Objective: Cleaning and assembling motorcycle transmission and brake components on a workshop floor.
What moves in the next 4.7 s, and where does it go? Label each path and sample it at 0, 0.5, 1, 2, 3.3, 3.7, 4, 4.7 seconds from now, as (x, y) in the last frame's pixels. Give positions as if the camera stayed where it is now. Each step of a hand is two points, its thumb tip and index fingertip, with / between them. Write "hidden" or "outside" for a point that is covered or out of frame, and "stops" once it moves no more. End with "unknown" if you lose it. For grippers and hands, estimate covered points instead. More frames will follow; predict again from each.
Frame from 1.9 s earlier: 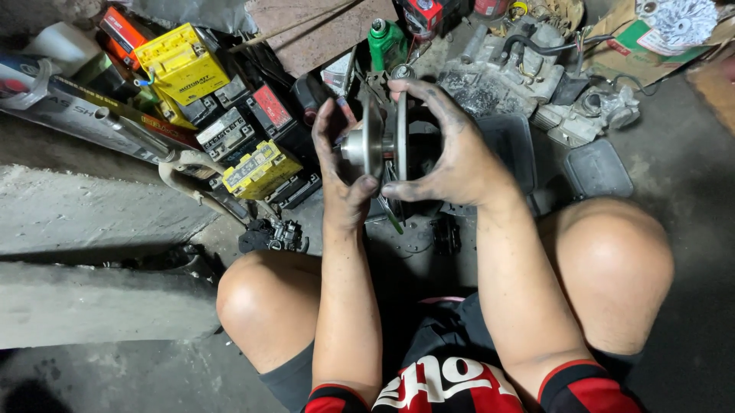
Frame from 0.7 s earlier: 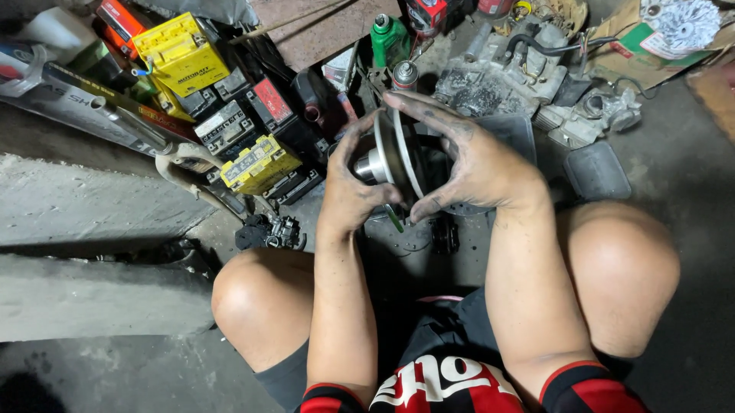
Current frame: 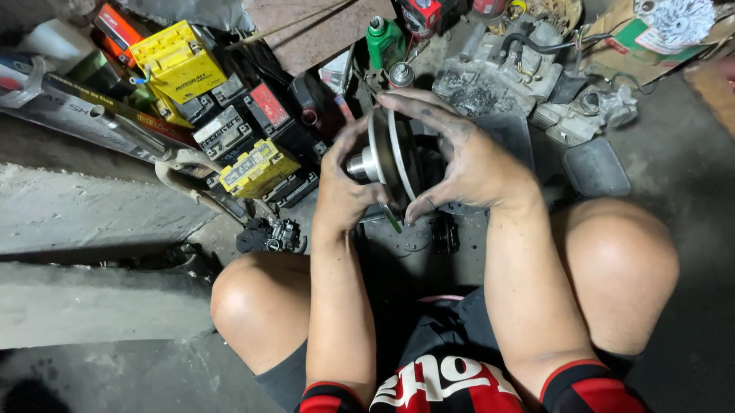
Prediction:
silver metal clutch pulley assembly: (387, 158) (395, 149) (413, 100) (327, 115) (365, 146) (367, 145) (362, 144) (374, 145)
dark green cleaning rag: hidden hidden hidden (401, 179) (444, 100) (465, 156) (439, 156) (437, 145)
left hand: (398, 200)/(377, 122) (404, 189)/(374, 109) (427, 172)/(372, 102) (282, 140)/(305, 90) (350, 157)/(349, 99) (358, 156)/(344, 99) (356, 147)/(335, 95) (371, 153)/(347, 93)
right hand: (407, 225)/(386, 101) (417, 191)/(405, 92) (436, 99)/(443, 64) (435, 110)/(406, 77) (480, 77)/(487, 64) (461, 139)/(452, 107) (460, 136)/(457, 132) (442, 122)/(427, 101)

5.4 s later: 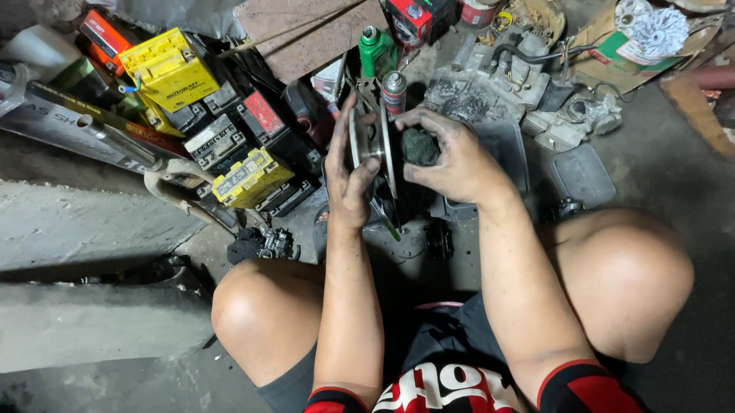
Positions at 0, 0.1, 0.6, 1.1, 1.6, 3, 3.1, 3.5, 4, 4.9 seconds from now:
silver metal clutch pulley assembly: (374, 147) (373, 149) (368, 150) (386, 170) (392, 175) (390, 178) (386, 176) (372, 168) (386, 175) (379, 172)
dark green cleaning rag: (419, 148) (419, 147) (421, 147) (421, 116) (421, 167) (416, 173) (415, 172) (412, 147) (416, 179) (411, 175)
left hand: (379, 170)/(354, 101) (383, 176)/(353, 100) (382, 177)/(343, 99) (377, 195)/(360, 103) (378, 193)/(367, 104) (352, 159)/(379, 109) (345, 161)/(372, 107) (320, 179)/(345, 120) (365, 170)/(373, 109) (367, 175)/(369, 114)
right hand: (398, 171)/(400, 126) (398, 168)/(399, 125) (399, 172)/(397, 127) (414, 164)/(412, 128) (427, 136)/(411, 142) (407, 162)/(400, 144) (405, 162)/(399, 139) (412, 144)/(405, 124) (414, 171)/(400, 151) (405, 164)/(399, 143)

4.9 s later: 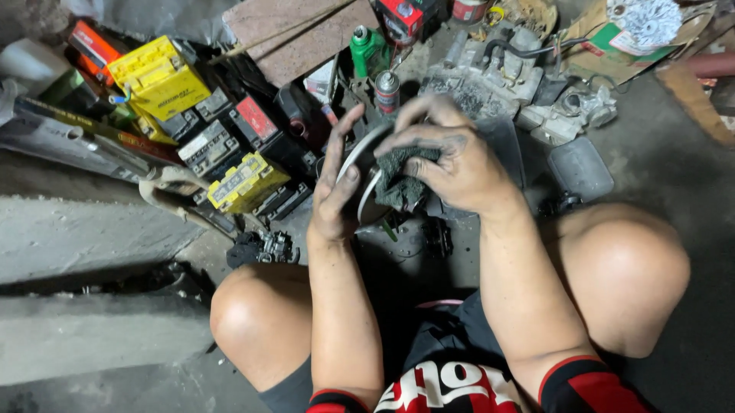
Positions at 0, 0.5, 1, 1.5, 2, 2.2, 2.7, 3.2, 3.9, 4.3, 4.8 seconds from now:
silver metal clutch pulley assembly: (370, 173) (376, 174) (358, 165) (341, 154) (353, 148) (352, 162) (357, 173) (339, 156) (374, 176) (371, 181) (359, 176)
dark green cleaning rag: (402, 176) (408, 157) (406, 133) (391, 129) (405, 120) (401, 127) (398, 137) (386, 127) (401, 152) (393, 162) (404, 140)
left hand: (358, 177)/(358, 116) (361, 173)/(346, 109) (306, 174)/(297, 103) (282, 186)/(265, 125) (261, 190)/(286, 104) (272, 188)/(316, 104) (287, 178)/(343, 115) (282, 197)/(285, 128) (285, 163)/(354, 109) (328, 176)/(360, 126) (294, 193)/(332, 117)
right hand: (394, 165)/(388, 144) (388, 174)/(381, 141) (392, 143)/(392, 126) (372, 145)/(374, 131) (390, 124)/(388, 121) (382, 132)/(387, 119) (375, 140)/(384, 120) (371, 126)/(371, 129) (384, 158)/(388, 137) (371, 175)/(376, 145) (384, 142)/(385, 124)

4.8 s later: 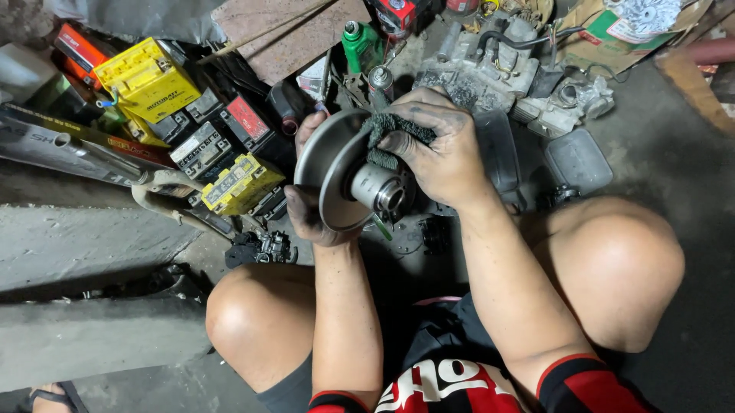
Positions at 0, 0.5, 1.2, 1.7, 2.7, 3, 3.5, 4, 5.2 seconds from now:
silver metal clutch pulley assembly: (349, 173) (340, 168) (332, 138) (327, 144) (335, 133) (335, 130) (371, 167) (375, 175) (379, 165)
dark green cleaning rag: (394, 135) (393, 144) (353, 160) (408, 121) (393, 140) (384, 146) (423, 110) (399, 125) (408, 128)
left hand: (283, 194)/(320, 113) (258, 171)/(324, 99) (295, 134)/(312, 115) (296, 132)/(289, 118) (363, 144)/(285, 107) (356, 149)/(298, 109) (358, 177)/(328, 104) (366, 183)/(335, 111) (326, 155)/(339, 105)
right hand: (374, 138)/(375, 120) (370, 141)/(375, 127) (345, 168)/(345, 152) (397, 107)/(404, 81) (377, 147)/(379, 121) (367, 139)/(384, 117) (420, 91)/(427, 78) (408, 132)/(405, 119) (400, 130)/(392, 108)

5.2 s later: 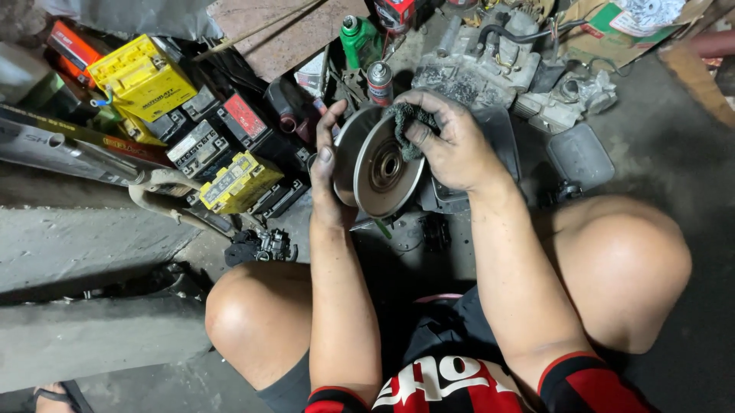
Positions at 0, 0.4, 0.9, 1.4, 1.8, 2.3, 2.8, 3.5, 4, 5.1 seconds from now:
silver metal clutch pulley assembly: (380, 163) (378, 174) (380, 177) (343, 145) (343, 145) (344, 156) (341, 147) (327, 144) (352, 150) (327, 152)
dark green cleaning rag: (410, 126) (396, 137) (381, 141) (395, 135) (390, 151) (370, 121) (385, 181) (369, 201) (389, 137) (386, 184)
left hand: (326, 153)/(340, 102) (334, 140)/(366, 106) (335, 145)/(360, 104) (279, 143)/(296, 105) (290, 155)/(294, 99) (306, 153)/(322, 96) (284, 146)/(297, 95) (278, 165)/(266, 97) (306, 158)/(309, 93) (280, 173)/(274, 102)
right hand: (402, 128)/(394, 105) (385, 140)/(380, 118) (364, 153)/(365, 122) (394, 147)/(392, 134) (388, 143)/(385, 132) (359, 164)/(347, 154) (386, 182)/(374, 171) (364, 198)/(354, 193) (394, 132)/(387, 119) (391, 179)/(379, 166)

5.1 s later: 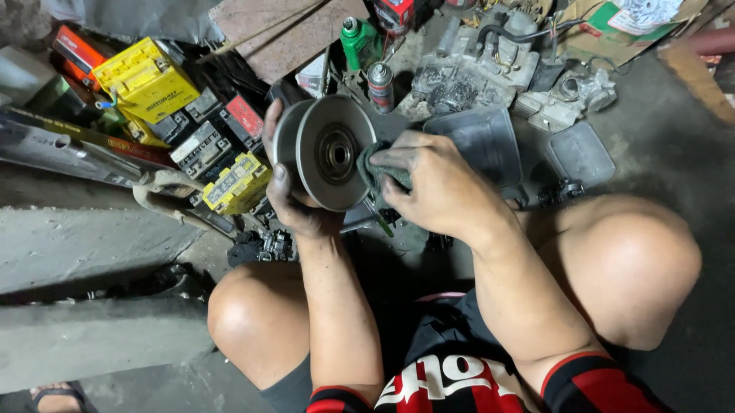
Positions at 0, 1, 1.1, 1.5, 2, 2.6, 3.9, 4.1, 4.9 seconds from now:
silver metal clutch pulley assembly: (327, 153) (325, 148) (325, 149) (348, 160) (344, 152) (344, 147) (348, 147) (342, 146) (342, 150)
dark green cleaning rag: (387, 184) (378, 193) (376, 185) (392, 133) (383, 144) (384, 138) (383, 135) (372, 133) (407, 155)
left hand: (280, 174)/(274, 103) (283, 184)/(258, 107) (282, 184)/(259, 109) (306, 176)/(297, 91) (319, 174)/(294, 94) (319, 167)/(292, 93) (295, 155)/(303, 92) (288, 157)/(293, 95) (282, 164)/(293, 97)
right hand: (391, 179)/(379, 166) (373, 187)/(359, 174) (376, 177)/(364, 164) (391, 130)/(382, 118) (365, 163)/(365, 134) (374, 163)/(364, 130) (377, 154)/(372, 140) (372, 161)/(360, 149) (399, 142)/(389, 122)

